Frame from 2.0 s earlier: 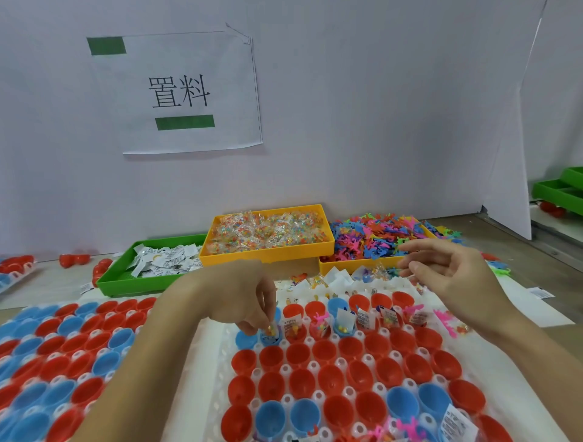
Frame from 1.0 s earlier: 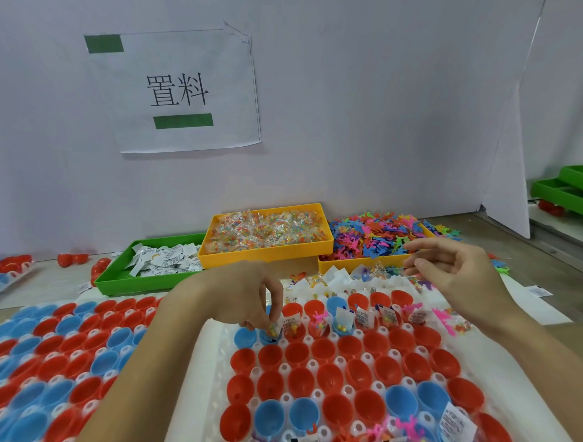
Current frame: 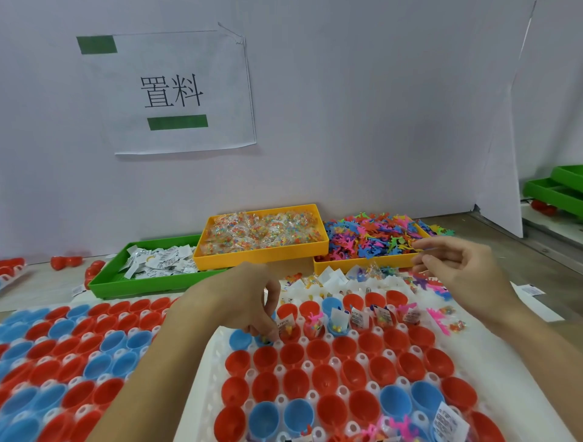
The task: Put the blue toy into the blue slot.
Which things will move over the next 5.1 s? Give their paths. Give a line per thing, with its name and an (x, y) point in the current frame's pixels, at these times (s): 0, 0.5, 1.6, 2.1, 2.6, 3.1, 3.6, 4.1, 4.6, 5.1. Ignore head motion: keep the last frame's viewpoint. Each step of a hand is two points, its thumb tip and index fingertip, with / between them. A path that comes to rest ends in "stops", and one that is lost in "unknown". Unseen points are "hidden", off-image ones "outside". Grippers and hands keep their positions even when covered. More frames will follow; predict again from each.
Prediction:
small clear candy bag: hidden hidden (373, 278) (324, 299) (280, 317) (239, 334) (239, 339) stops
pink plastic toy: (435, 315) (435, 315) (374, 263) (389, 252) (406, 246) (408, 246) (408, 248) (384, 264) (351, 276) (235, 331)
left hand: (278, 335)/(266, 316) (284, 336)/(267, 301) (381, 278)/(359, 272) (279, 285)/(281, 285) (236, 316)/(240, 316) (244, 329)/(246, 324) (243, 335)/(243, 325) (277, 285)/(269, 272) (346, 277)/(344, 280) (234, 324)/(233, 326)
right hand: (425, 258)/(413, 246) (438, 305)/(433, 295) (371, 258)/(370, 256) (387, 246)/(387, 243) (404, 242)/(404, 239) (407, 243)/(406, 237) (407, 244)/(405, 239) (387, 272)/(381, 252) (373, 279)/(363, 252) (400, 259)/(393, 244)

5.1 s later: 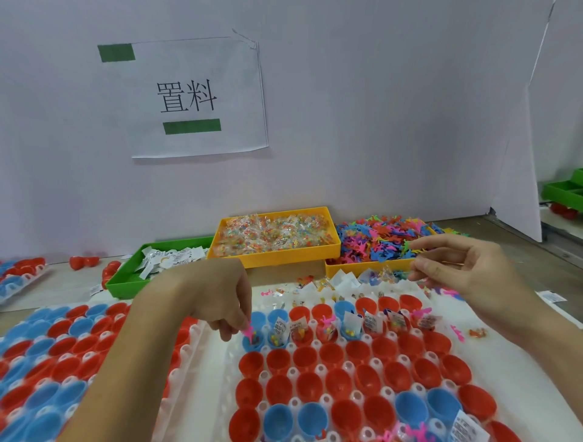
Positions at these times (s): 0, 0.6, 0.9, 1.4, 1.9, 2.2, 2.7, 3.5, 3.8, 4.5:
white printed sachet: hidden hidden hidden (336, 279) (274, 250) (237, 299) (246, 334) (255, 341) stops
left hand: (248, 325)/(247, 327) (255, 335)/(245, 314) (309, 268)/(316, 276) (324, 272)/(338, 273) (272, 249)/(274, 238) (237, 295)/(245, 298) (252, 328)/(254, 333) (266, 340)/(253, 330) (264, 330)/(260, 335) (263, 329)/(254, 323)
right hand: (415, 263)/(407, 248) (440, 274)/(432, 272) (443, 275)/(431, 276) (440, 275)/(427, 276) (443, 270)/(431, 268) (444, 271)/(432, 266) (447, 270)/(433, 265) (457, 270)/(446, 265) (461, 266)/(451, 263) (447, 294)/(448, 282)

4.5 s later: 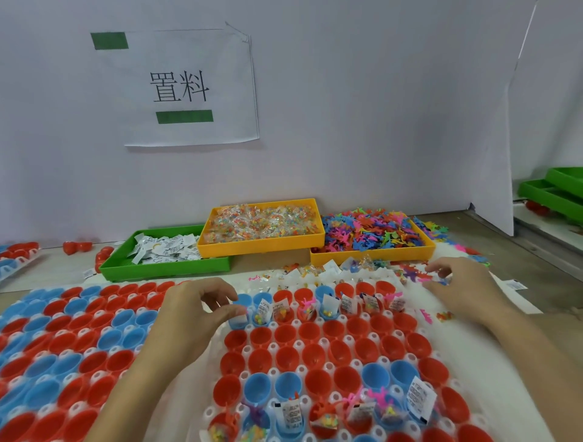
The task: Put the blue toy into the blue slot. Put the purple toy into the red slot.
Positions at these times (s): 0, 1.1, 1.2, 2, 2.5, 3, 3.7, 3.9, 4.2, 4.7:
purple plastic toy: (412, 276) (413, 279) (414, 279) (423, 261) (426, 265) (433, 296) (418, 324) (418, 330) (416, 334) (414, 339)
left hand: (247, 309)/(239, 303) (244, 298)/(246, 302) (244, 297)/(246, 301) (237, 287)/(242, 289) stops
right hand: (421, 282)/(423, 271) (407, 281)/(406, 268) (409, 283)/(407, 275) (422, 260)/(415, 260) (420, 264)/(422, 259) (425, 292)/(427, 288) (418, 321)/(418, 314) (419, 327)/(417, 319) (416, 330)/(415, 323) (414, 335)/(415, 327)

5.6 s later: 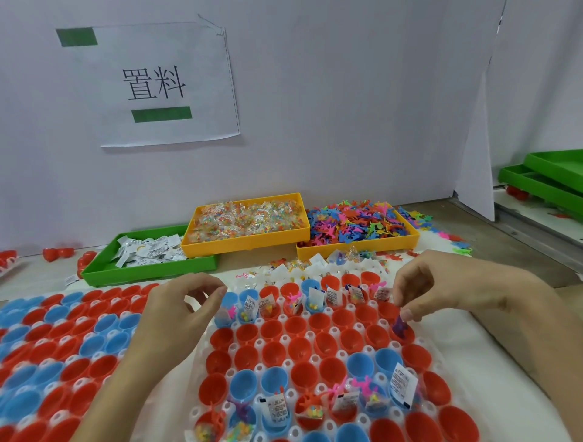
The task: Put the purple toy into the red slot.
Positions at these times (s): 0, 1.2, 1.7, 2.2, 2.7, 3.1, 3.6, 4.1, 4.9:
small clear candy bag: (429, 302) (429, 302) (429, 302) (429, 302) (429, 302) (394, 291) (344, 274) (341, 279) (407, 314)
white printed sachet: hidden hidden (416, 260) (412, 302) hidden hidden hidden hidden hidden
left hand: (220, 290)/(225, 295) (219, 285)/(227, 286) (219, 286)/(227, 286) (220, 287)/(229, 287) (220, 286)/(229, 287) (219, 287)/(228, 287) (317, 262)/(321, 269) (337, 270)/(336, 275) (310, 230)/(310, 238)
right hand: (396, 318)/(392, 308) (437, 268)/(429, 267) (416, 253)/(415, 254) (403, 292)/(397, 292) (424, 288)/(424, 282) (419, 283)/(424, 292) (341, 277)/(336, 268) (333, 281)/(334, 268) (410, 312)/(402, 306)

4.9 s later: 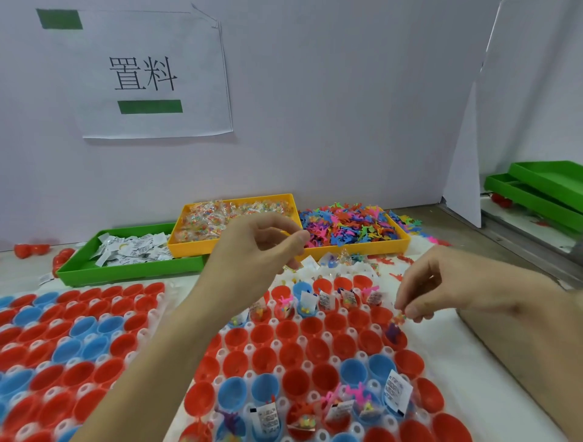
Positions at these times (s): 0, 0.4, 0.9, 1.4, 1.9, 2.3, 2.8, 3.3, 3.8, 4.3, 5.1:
small clear candy bag: (398, 319) (399, 333) (398, 337) (397, 339) (397, 339) (397, 339) (397, 339) hidden hidden hidden hidden
white printed sachet: hidden hidden hidden hidden hidden hidden (404, 296) (402, 323) (399, 328) stops
left hand: (305, 232)/(305, 241) (297, 226)/(299, 232) (296, 228)/(298, 234) (291, 225)/(294, 231) (290, 221)/(292, 227) (289, 224)/(292, 229) (276, 223)/(290, 227) (272, 222)/(288, 225) (271, 222)/(287, 224) (271, 221)/(286, 225) (231, 224)/(244, 232)
right hand: (403, 317)/(396, 311) (397, 331)/(389, 326) (392, 339)/(394, 319) (407, 251)/(405, 253) (429, 277)/(427, 272) (433, 271)/(427, 273) (400, 303)/(391, 294) (391, 328)/(393, 318) (387, 332)/(395, 317) (390, 336)/(391, 325) (427, 254)/(416, 250)

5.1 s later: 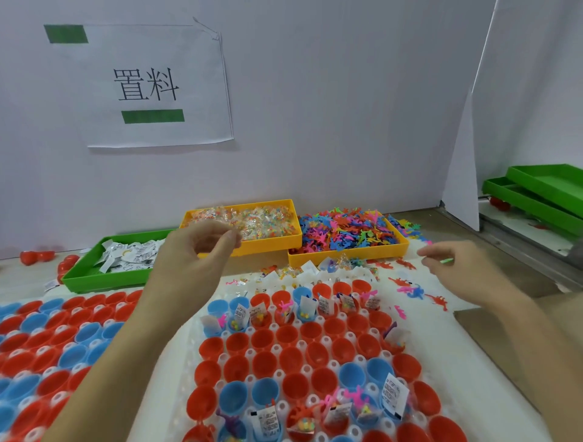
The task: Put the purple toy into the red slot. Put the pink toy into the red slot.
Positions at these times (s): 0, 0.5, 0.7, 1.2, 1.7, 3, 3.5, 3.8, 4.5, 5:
pink plastic toy: (404, 289) (404, 289) (403, 289) (399, 264) (367, 314) (369, 333) stops
blue plastic toy: (416, 293) (416, 293) (416, 293) (416, 293) (416, 293) (416, 293) (418, 298) (406, 269) hidden hidden
left hand: (232, 231)/(245, 239) (196, 272)/(207, 273) (198, 275)/(207, 276) (202, 281)/(212, 281) (200, 280)/(211, 279) (200, 281)/(211, 279) (198, 282)/(209, 279) (198, 280)/(208, 278) (201, 281)/(211, 280) (200, 282)/(212, 281)
right hand: (425, 259)/(414, 255) (413, 287)/(409, 281) (398, 289)/(398, 281) (397, 259)/(391, 260) (362, 310)/(355, 301) (415, 267)/(406, 265) (410, 292)/(410, 282) (401, 265)/(400, 267) (397, 269)/(395, 259) (403, 278)/(396, 287)

